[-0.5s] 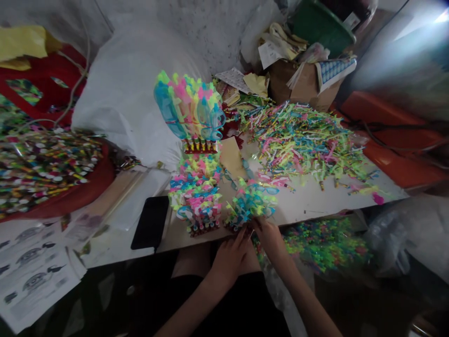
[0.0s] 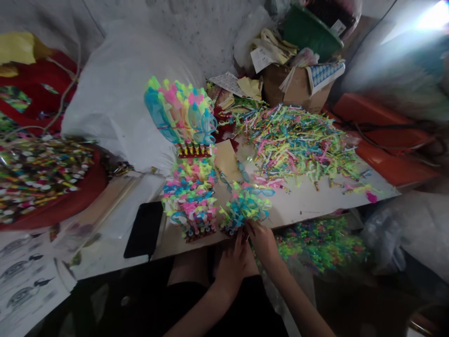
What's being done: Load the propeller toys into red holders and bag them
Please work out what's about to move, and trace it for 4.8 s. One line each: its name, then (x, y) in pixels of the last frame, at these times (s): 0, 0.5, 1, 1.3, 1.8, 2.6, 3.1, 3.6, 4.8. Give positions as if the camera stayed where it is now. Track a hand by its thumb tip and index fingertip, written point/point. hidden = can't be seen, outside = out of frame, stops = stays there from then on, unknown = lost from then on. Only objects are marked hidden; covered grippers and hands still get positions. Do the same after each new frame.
blue propeller toy: (264, 192) (264, 192) (267, 195) (287, 206) (269, 231) (258, 228) (250, 223) (245, 221) hidden
left hand: (240, 259)/(247, 240) (241, 248)/(248, 236) (243, 248)/(246, 239) (246, 252)/(248, 238) (239, 267)/(241, 258) (236, 264)/(239, 259) (246, 259)/(250, 244) (245, 257)/(250, 244) (246, 249)/(250, 241)
right hand: (247, 224)/(242, 221) (269, 220)/(263, 226) (270, 199)/(269, 198) (293, 207)/(292, 204) (283, 237)/(273, 221) (283, 242)/(264, 227) (272, 240)/(251, 226) (268, 236)/(244, 224) (265, 193)/(267, 186)

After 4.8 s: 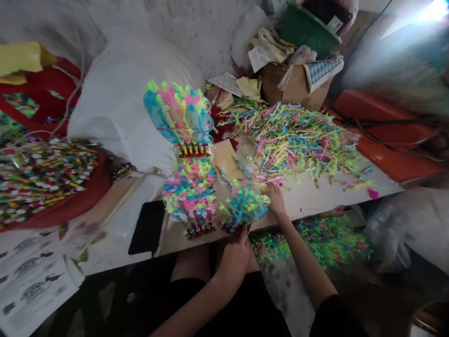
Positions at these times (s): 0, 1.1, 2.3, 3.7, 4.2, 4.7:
yellow propeller toy: (267, 188) (273, 226) (260, 229) hidden hidden hidden
blue propeller toy: (243, 169) (243, 169) (243, 169) (243, 169) (240, 175) (258, 187)
left hand: (246, 246)/(250, 238) (247, 262)/(249, 248) (252, 261)/(254, 248) unknown
right hand: (265, 191)/(266, 184) (282, 228)/(282, 225) (268, 232)/(261, 224) (233, 187)/(231, 176) (237, 167)/(239, 158) (250, 189)/(245, 179)

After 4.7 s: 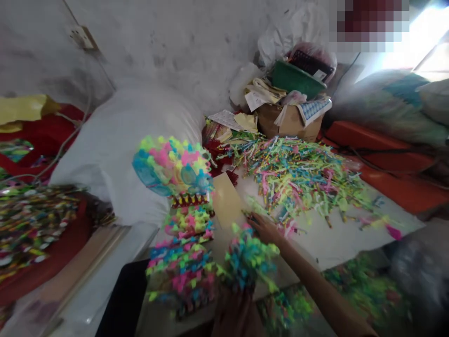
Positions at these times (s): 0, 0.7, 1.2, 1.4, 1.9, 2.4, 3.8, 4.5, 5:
partly filled red holder of propeller toys: hidden (236, 230) (236, 235) (240, 238) stops
blue propeller toy: (265, 230) (307, 258) (294, 265) (275, 269) (267, 269) (263, 291) (259, 261) (251, 275) (247, 249)
light blue propeller toy: hidden hidden hidden hidden (312, 264) (274, 258) stops
right hand: (255, 232)/(249, 220) (279, 261)/(270, 255) (276, 286)/(267, 280) (286, 290)/(279, 279) (341, 284)/(327, 270) outside/(270, 325) (249, 264)/(246, 268) (251, 274)/(242, 269) (245, 254)/(245, 263)

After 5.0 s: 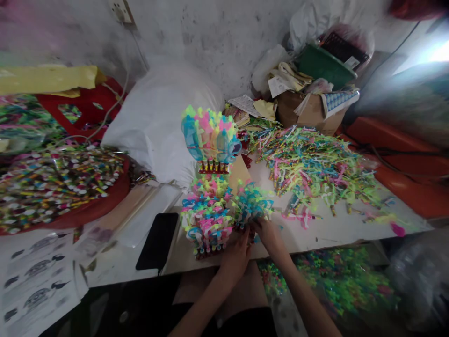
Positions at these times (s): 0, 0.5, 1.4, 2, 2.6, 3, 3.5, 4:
light blue propeller toy: (279, 227) (279, 227) (271, 234) (265, 227) (260, 225) (256, 222) (254, 220) hidden
left hand: (249, 245)/(249, 228) (249, 245)/(248, 227) (254, 254)/(253, 247) (246, 249)/(248, 239) (245, 250)/(248, 237) (246, 250)/(247, 234) (246, 250)/(247, 234) (245, 248)/(246, 230)
right hand: (253, 221)/(252, 228) (260, 229)/(255, 225) (277, 254)/(276, 239) (262, 234)/(261, 234) (256, 231)/(253, 233) (254, 230)/(250, 230) (252, 227)/(249, 230) (271, 232)/(274, 228)

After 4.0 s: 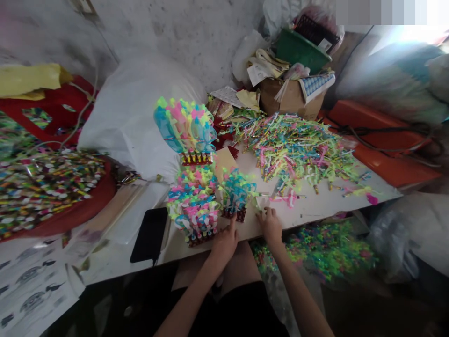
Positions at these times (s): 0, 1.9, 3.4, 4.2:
pale yellow-green propeller toy: hidden hidden (273, 207) (286, 237)
left hand: (234, 232)/(234, 216) (234, 236)/(234, 217) (237, 230)/(239, 212) (238, 251)/(241, 240)

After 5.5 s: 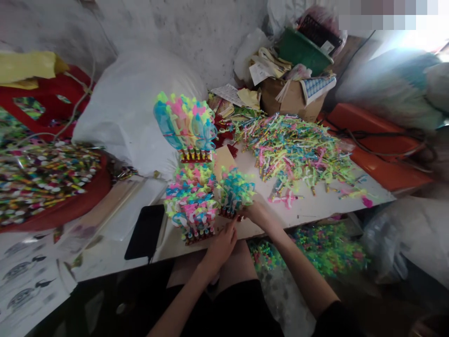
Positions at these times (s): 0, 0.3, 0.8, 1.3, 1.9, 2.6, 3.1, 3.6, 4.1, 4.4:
pale yellow-green propeller toy: (246, 201) (245, 200) (241, 201) (240, 203) (240, 204) (243, 205) (239, 207) (236, 217) (238, 213) (239, 207)
left hand: (235, 232)/(238, 216) (236, 232)/(236, 216) (236, 229)/(236, 215) (234, 230)/(235, 213) (237, 231)/(239, 216) (238, 246)/(242, 227) (234, 229)/(238, 216) (237, 228)/(240, 221) (237, 232)/(240, 222) (236, 228)/(237, 214)
right hand: (239, 212)/(238, 213) (238, 212)/(237, 214) (239, 211)/(239, 216) (235, 217)/(238, 214) (237, 216)/(234, 214) (238, 217)/(236, 216) (237, 221)/(236, 217) (238, 225)/(235, 220) (239, 223)/(235, 220) (237, 218)/(234, 215)

